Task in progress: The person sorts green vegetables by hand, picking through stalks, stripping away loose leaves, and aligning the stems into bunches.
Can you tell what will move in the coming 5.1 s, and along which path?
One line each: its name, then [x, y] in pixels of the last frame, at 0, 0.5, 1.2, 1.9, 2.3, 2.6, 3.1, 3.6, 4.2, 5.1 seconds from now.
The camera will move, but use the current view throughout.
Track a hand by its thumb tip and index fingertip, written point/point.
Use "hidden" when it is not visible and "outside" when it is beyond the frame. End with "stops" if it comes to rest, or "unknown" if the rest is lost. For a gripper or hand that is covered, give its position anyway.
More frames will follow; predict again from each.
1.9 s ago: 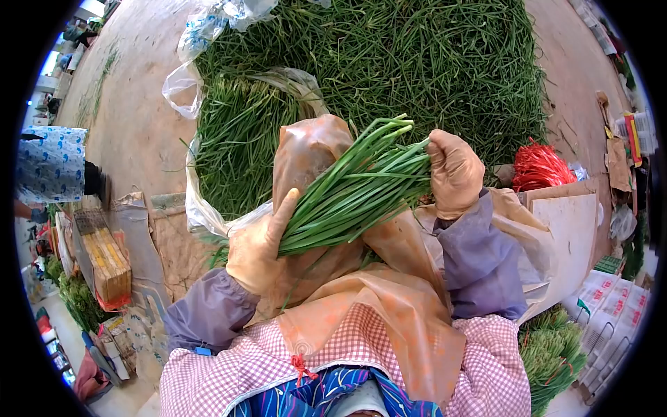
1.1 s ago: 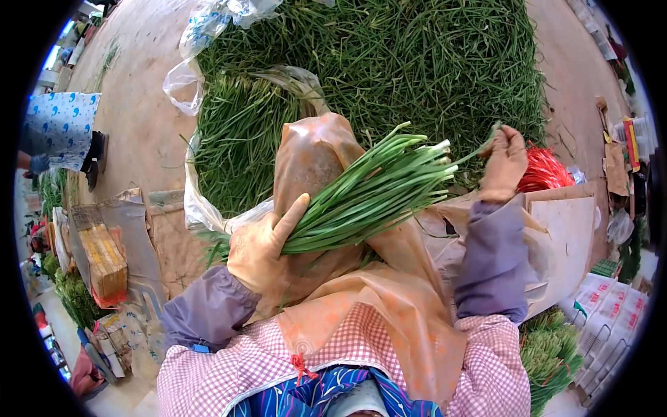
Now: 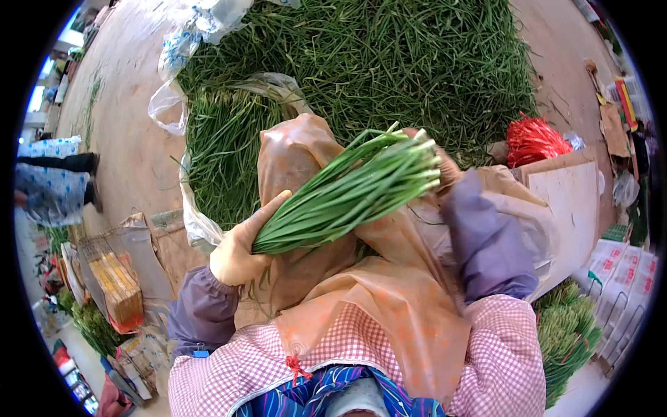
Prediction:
bunch of green garlic chives: [333, 200] [309, 184] [303, 187] [301, 186] [302, 189] [300, 189] [301, 189] [298, 188] [346, 219] [384, 250]
left hand: [280, 253]/[284, 194] [272, 272]/[288, 255] [277, 272]/[291, 256] [271, 272]/[293, 255] [269, 272]/[290, 258] [268, 274]/[287, 261] [269, 271]/[292, 252] [273, 275]/[293, 254] [299, 291]/[293, 235] [423, 255]/[433, 193]
right hand: [415, 133]/[399, 136] [464, 129]/[469, 118] [352, 169]/[351, 163] [373, 202]/[359, 183] [412, 141]/[414, 125] [393, 131]/[383, 134] [371, 146]/[360, 143] [469, 138]/[451, 141] [386, 170]/[367, 164] [451, 165]/[402, 171]

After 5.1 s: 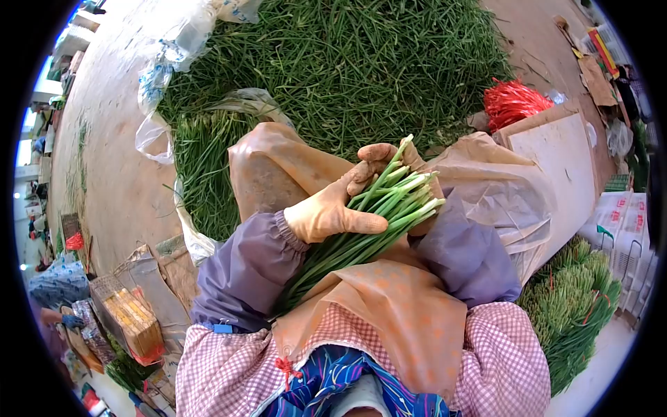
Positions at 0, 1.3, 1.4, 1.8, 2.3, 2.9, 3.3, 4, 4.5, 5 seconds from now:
bunch of green garlic chives: [360, 231] [354, 229] [351, 228] [340, 234] [340, 240] [349, 223] [374, 206] [442, 167] [407, 151] [400, 122]
left hand: [391, 228]/[401, 168] [380, 236]/[376, 188] [380, 236]/[374, 187] [371, 237]/[362, 189] [373, 236]/[362, 189] [366, 240]/[366, 186] [389, 236]/[385, 182] [448, 82]/[432, 44] [452, 99]/[451, 92] [395, 46]/[395, 45]
right hand: [414, 138]/[364, 152] [506, 110]/[498, 118] [517, 93]/[505, 87] [402, 135]/[384, 107] [364, 121]/[367, 125] [344, 202]/[360, 148] [407, 122]/[408, 107] [534, 78]/[530, 61] [416, 49]/[420, 45] [459, 33]/[456, 31]

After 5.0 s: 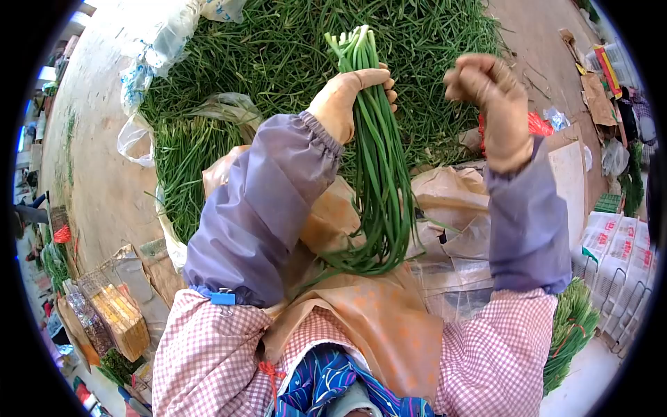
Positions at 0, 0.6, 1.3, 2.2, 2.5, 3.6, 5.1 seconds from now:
bunch of green garlic chives: [380, 162] [390, 178] [394, 179] [389, 185] [393, 179] [396, 142] [411, 238]
red plastic tie strip: hidden hidden hidden hidden hidden [531, 115] [552, 238]
left hand: [383, 72]/[384, 69] [395, 90]/[394, 83] [414, 112]/[413, 90] [434, 152]/[431, 124] [429, 143]/[428, 121] [426, 137]/[420, 110] [410, 238]/[414, 181]
right hand: [463, 68]/[459, 64] [394, 152]/[399, 158] [432, 142]/[423, 142] [443, 85]/[439, 85] [442, 120]/[439, 109] [528, 119]/[529, 122] [397, 196]/[401, 170]

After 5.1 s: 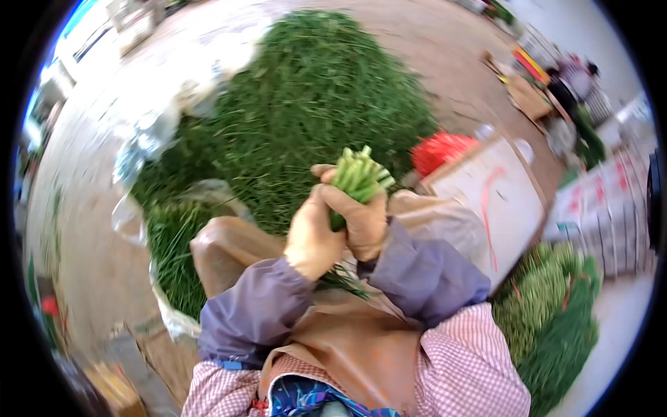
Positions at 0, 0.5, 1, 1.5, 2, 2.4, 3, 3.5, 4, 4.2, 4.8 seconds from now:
bunch of green garlic chives: [346, 208] [570, 145] [498, 202] stops
bunch of green garlic chives: hidden hidden hidden hidden hidden [190, 234] [192, 229] [196, 233] [198, 237] [204, 238] [199, 247]
left hand: [353, 221]/[342, 183] [346, 259]/[352, 224] [190, 256]/[184, 250] [200, 225]/[173, 222] [199, 227]/[179, 219] [189, 228]/[174, 218] [204, 237]/[183, 218] [212, 245]/[185, 217] [210, 235]/[195, 229] [213, 245]/[199, 226] [194, 225]/[202, 221]
right hand: [330, 187]/[329, 173] [567, 122]/[568, 112] [452, 156]/[447, 125] [213, 241]/[211, 240] [218, 239]/[218, 240] [209, 223]/[211, 217] [187, 220]/[194, 213] [195, 226]/[206, 217] [190, 236]/[198, 216] [201, 230]/[207, 221] [197, 241]/[200, 227]

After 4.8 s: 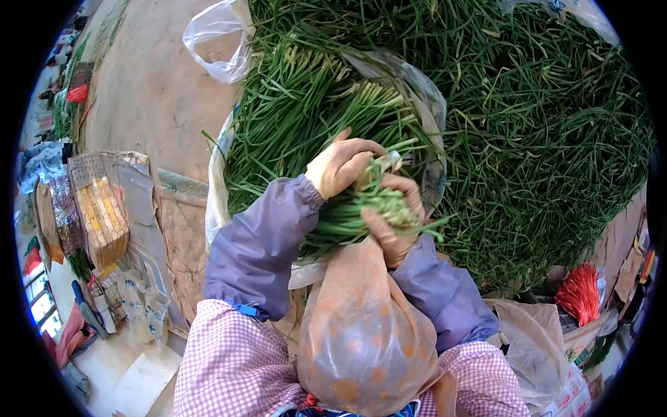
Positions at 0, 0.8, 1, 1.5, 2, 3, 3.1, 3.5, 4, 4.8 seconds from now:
bunch of green garlic chives: [354, 214] [351, 209] [349, 213] [484, 237] hidden outside outside outside [478, 414] [436, 331]
left hand: [366, 156]/[380, 151] [326, 141]/[344, 109] [382, 171]/[399, 168] [364, 201]/[378, 190] unknown
right hand: [364, 214]/[384, 183] [371, 185]/[384, 172] [368, 193]/[379, 180] [609, 226]/[611, 209] unknown

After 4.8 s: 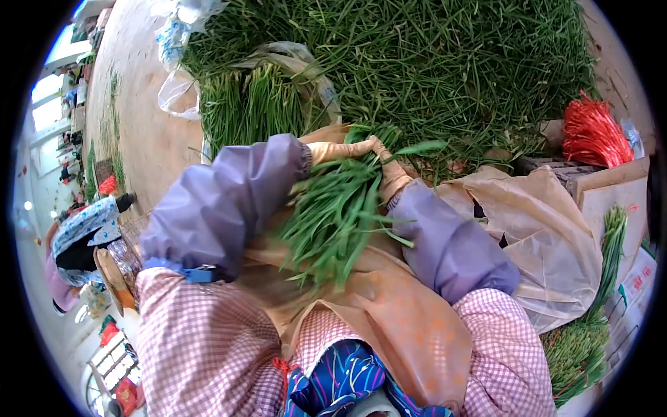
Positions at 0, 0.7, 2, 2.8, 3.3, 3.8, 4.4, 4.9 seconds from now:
bunch of green garlic chives: [342, 198] [356, 167] [350, 98] [263, 194] [281, 192] [277, 206] [254, 223] [280, 204]
left hand: [374, 149]/[376, 141] [385, 208]/[357, 136] [247, 189]/[240, 113] [241, 263]/[215, 225] [246, 262]/[227, 226] [249, 261]/[229, 224] [256, 272]/[232, 228] [258, 269]/[232, 228]
right hand: [372, 135]/[354, 144] [378, 111]/[388, 101] [471, 124]/[362, 73] [341, 187]/[360, 106] [422, 76]/[399, 81] [378, 189]/[370, 147] [293, 249]/[275, 249] [398, 219]/[408, 166]

